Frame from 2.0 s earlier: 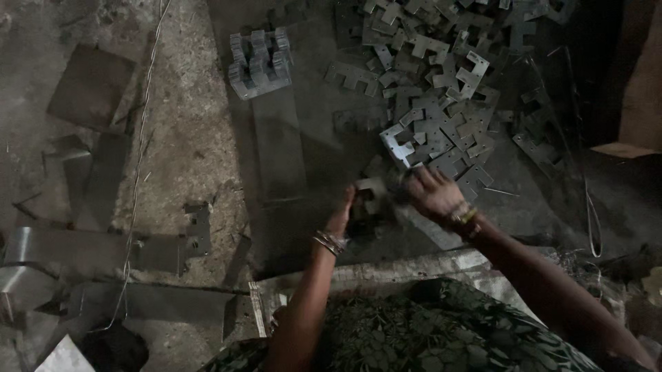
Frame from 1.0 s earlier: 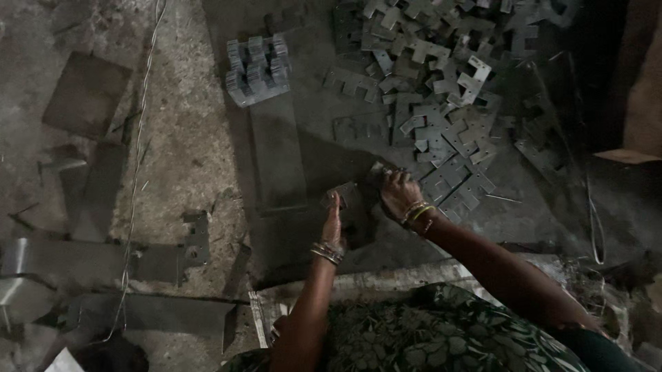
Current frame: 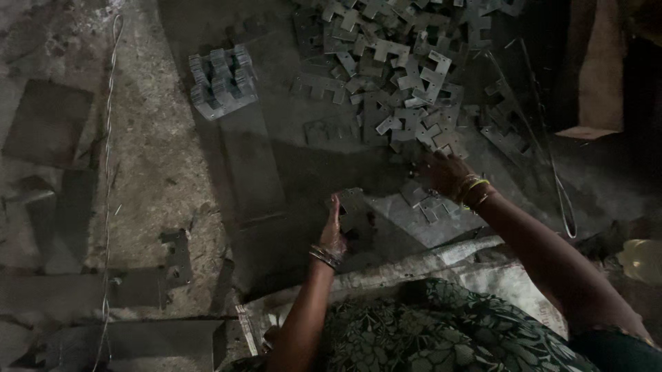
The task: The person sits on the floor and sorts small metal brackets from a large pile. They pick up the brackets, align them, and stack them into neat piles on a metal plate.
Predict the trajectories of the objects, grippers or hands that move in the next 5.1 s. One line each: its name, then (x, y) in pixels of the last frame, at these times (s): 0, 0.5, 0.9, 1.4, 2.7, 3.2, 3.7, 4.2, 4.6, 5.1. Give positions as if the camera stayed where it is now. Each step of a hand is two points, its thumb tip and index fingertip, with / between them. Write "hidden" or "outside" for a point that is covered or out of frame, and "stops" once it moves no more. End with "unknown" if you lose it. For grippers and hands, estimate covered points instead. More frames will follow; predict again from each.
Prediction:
small dark magnet: (422, 165) (419, 168) (418, 173) (412, 188) (442, 130) (407, 170) (407, 129) (413, 144) (417, 157) (393, 177)
left hand: (331, 235)/(343, 201) (314, 224)/(347, 200) (334, 225)/(349, 199) (332, 231)/(347, 205) (336, 203)/(342, 204) (319, 197)/(331, 196) (323, 198)/(335, 197) (331, 198)/(340, 197) (335, 204)/(341, 204) (328, 198)/(345, 198)
right hand: (422, 176)/(405, 164) (420, 196)/(399, 168) (419, 186)/(401, 168) (405, 191)/(395, 174) (427, 139)/(449, 113) (393, 174)/(389, 158) (386, 130)/(407, 110) (407, 151)/(420, 120) (414, 163)/(419, 128) (400, 177)/(383, 174)

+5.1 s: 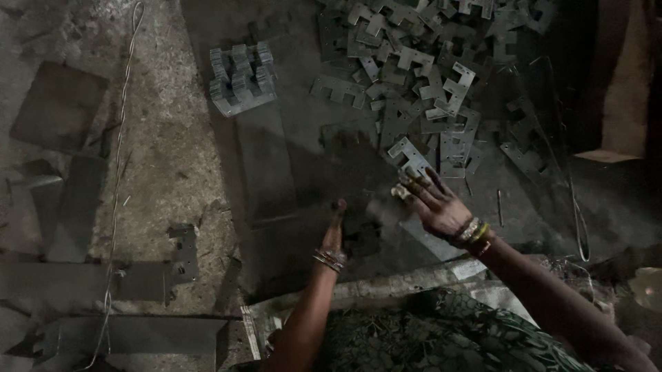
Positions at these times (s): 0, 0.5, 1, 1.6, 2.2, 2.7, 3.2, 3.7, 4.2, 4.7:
bunch of E-shaped metal brackets: (359, 227) (350, 221) (342, 229) (345, 232) (350, 215) (365, 213) (364, 207) (352, 225) (341, 219) (361, 206)
small dark magnet: (410, 188) (411, 177) (389, 137) (371, 139) (352, 137) (356, 107) (348, 104) (376, 157) (364, 180) (390, 188)
grey E-shaped metal bracket: (339, 89) (339, 89) (339, 89) (339, 89) (339, 89) (339, 89) (337, 99) (364, 172) hidden hidden
shiny E-shaped metal bracket: (411, 159) (392, 182) hidden hidden hidden hidden hidden hidden hidden hidden
left hand: (338, 202)/(354, 203) (327, 205)/(349, 204) (338, 205)/(316, 190) (323, 205)/(340, 204) (343, 192)/(347, 192) (353, 193)/(372, 189) (342, 185)/(365, 174) (338, 200)/(349, 198) (328, 205)/(342, 206) (350, 198)/(362, 200)
right hand: (418, 188)/(400, 184) (382, 182)/(384, 165) (369, 143)/(392, 118) (355, 155)/(342, 132) (340, 136)/(326, 117) (344, 129)/(336, 104) (337, 114)/(330, 80) (363, 166)/(356, 150) (352, 194)/(355, 159) (379, 202)/(374, 163)

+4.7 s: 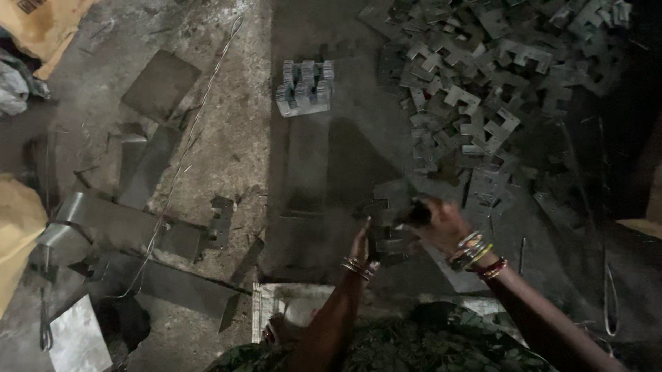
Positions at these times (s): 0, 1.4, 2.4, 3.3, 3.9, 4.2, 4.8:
bent wire hook tool: (600, 227) (600, 227) (600, 227) (600, 227) (596, 206) (596, 193) (488, 114)
bunch of E-shaped metal brackets: (387, 227) (386, 240) (312, 110) hidden hidden hidden hidden
small dark magnet: (417, 214) (419, 240) hidden hidden hidden hidden hidden
left hand: (378, 216)/(389, 222) (364, 200)/(367, 198) (284, 132)/(282, 107) (305, 169)/(305, 160) (356, 211)/(348, 204) (376, 220)/(364, 208) (381, 228)/(367, 213)
right hand: (404, 223)/(407, 187) (423, 253)/(419, 222) (319, 116)/(325, 78) (489, 196)/(502, 188) (591, 275)/(630, 259) (583, 259)/(600, 261) (474, 174)/(477, 161)

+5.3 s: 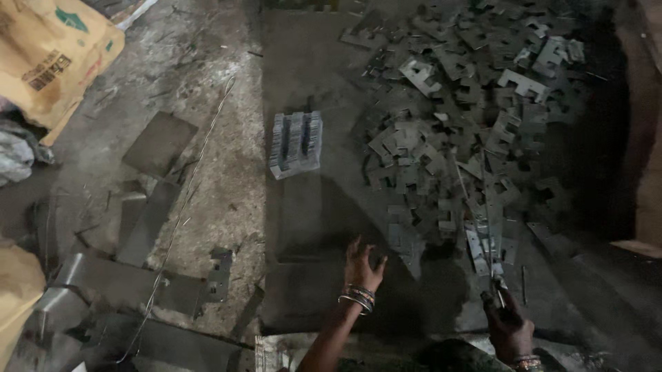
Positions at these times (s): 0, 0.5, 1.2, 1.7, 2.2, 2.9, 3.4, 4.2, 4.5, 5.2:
bent wire hook tool: (481, 222) (370, 133) (473, 260) (540, 209) (580, 264) (602, 263) (606, 240) stops
bunch of E-shaped metal brackets: hidden hidden hidden hidden hidden (378, 236) (410, 244) (412, 241) (432, 254) (412, 290)
small dark magnet: hidden hidden hidden hidden hidden hidden hidden (465, 262) (461, 276) (539, 243)
left hand: (385, 258)/(373, 246) (367, 261)/(355, 251) (400, 253)/(389, 240) (386, 239)/(372, 221) (380, 236)/(372, 211) (373, 240)/(373, 235) (402, 238)/(407, 229) (404, 235)/(421, 233) (419, 250)/(426, 245) (422, 283)/(398, 260)
right hand: (485, 302)/(496, 280) (390, 172)/(391, 152) (535, 336)/(534, 313) (524, 252)/(512, 253) (544, 329)/(563, 316) (583, 344)/(599, 329) (531, 236)/(564, 223) (447, 267)/(463, 251) (462, 273)/(463, 269) (519, 229)/(557, 232)

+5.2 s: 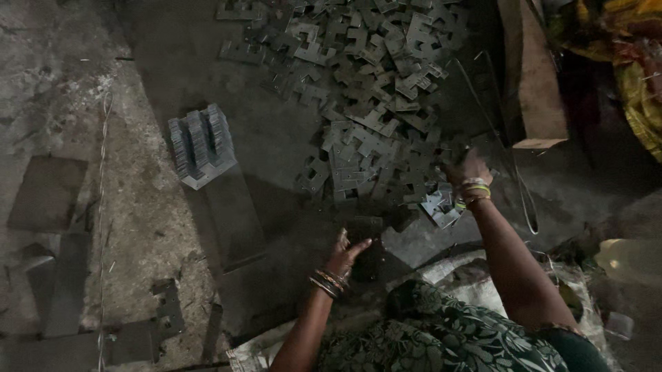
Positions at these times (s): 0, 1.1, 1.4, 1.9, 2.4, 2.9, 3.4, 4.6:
bunch of E-shaped metal brackets: (364, 246) (365, 230) (366, 241) (378, 233) (363, 241) (377, 234) (373, 242) (380, 241)
small dark magnet: (453, 165) (424, 208) (430, 203) (429, 210) (453, 160) (453, 174) (463, 165) (443, 190)
left hand: (370, 236)/(345, 223) (366, 222)/(360, 211) (365, 226)/(364, 216) (368, 220)/(371, 218) (360, 231)/(354, 226) (367, 220)/(368, 220) (364, 225)/(373, 233) (365, 217)/(382, 223)
right hand: (434, 159)/(465, 151) (413, 210)/(416, 199) (424, 209)/(429, 184) (416, 210)/(416, 200) (429, 150)/(445, 143) (426, 172)/(442, 172) (440, 173)/(465, 157) (436, 196)/(423, 174)

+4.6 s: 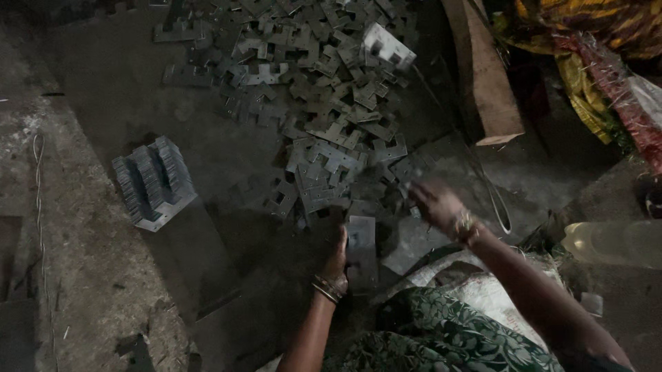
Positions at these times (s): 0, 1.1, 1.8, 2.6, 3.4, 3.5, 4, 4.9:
bunch of E-shaped metal brackets: (361, 251) (353, 255) (344, 246) (342, 248) (329, 252) (330, 255) (324, 255) (335, 257)
small dark magnet: (416, 193) (432, 172) (432, 196) (421, 177) (328, 197) (344, 141) (346, 149) (355, 162)
left hand: (342, 229)/(361, 232) (339, 241)/(347, 239) (324, 241)/(335, 222) (305, 235)/(328, 223) (286, 240)/(309, 230) (288, 242)/(317, 231) (302, 246)/(324, 243) (322, 243)/(334, 240)
right hand: (410, 199)/(394, 180) (407, 178)/(414, 167) (414, 203)/(420, 186) (408, 190)/(405, 169) (323, 197)/(314, 188) (323, 162)/(323, 145) (332, 169)/(330, 142) (342, 179)/(342, 157)

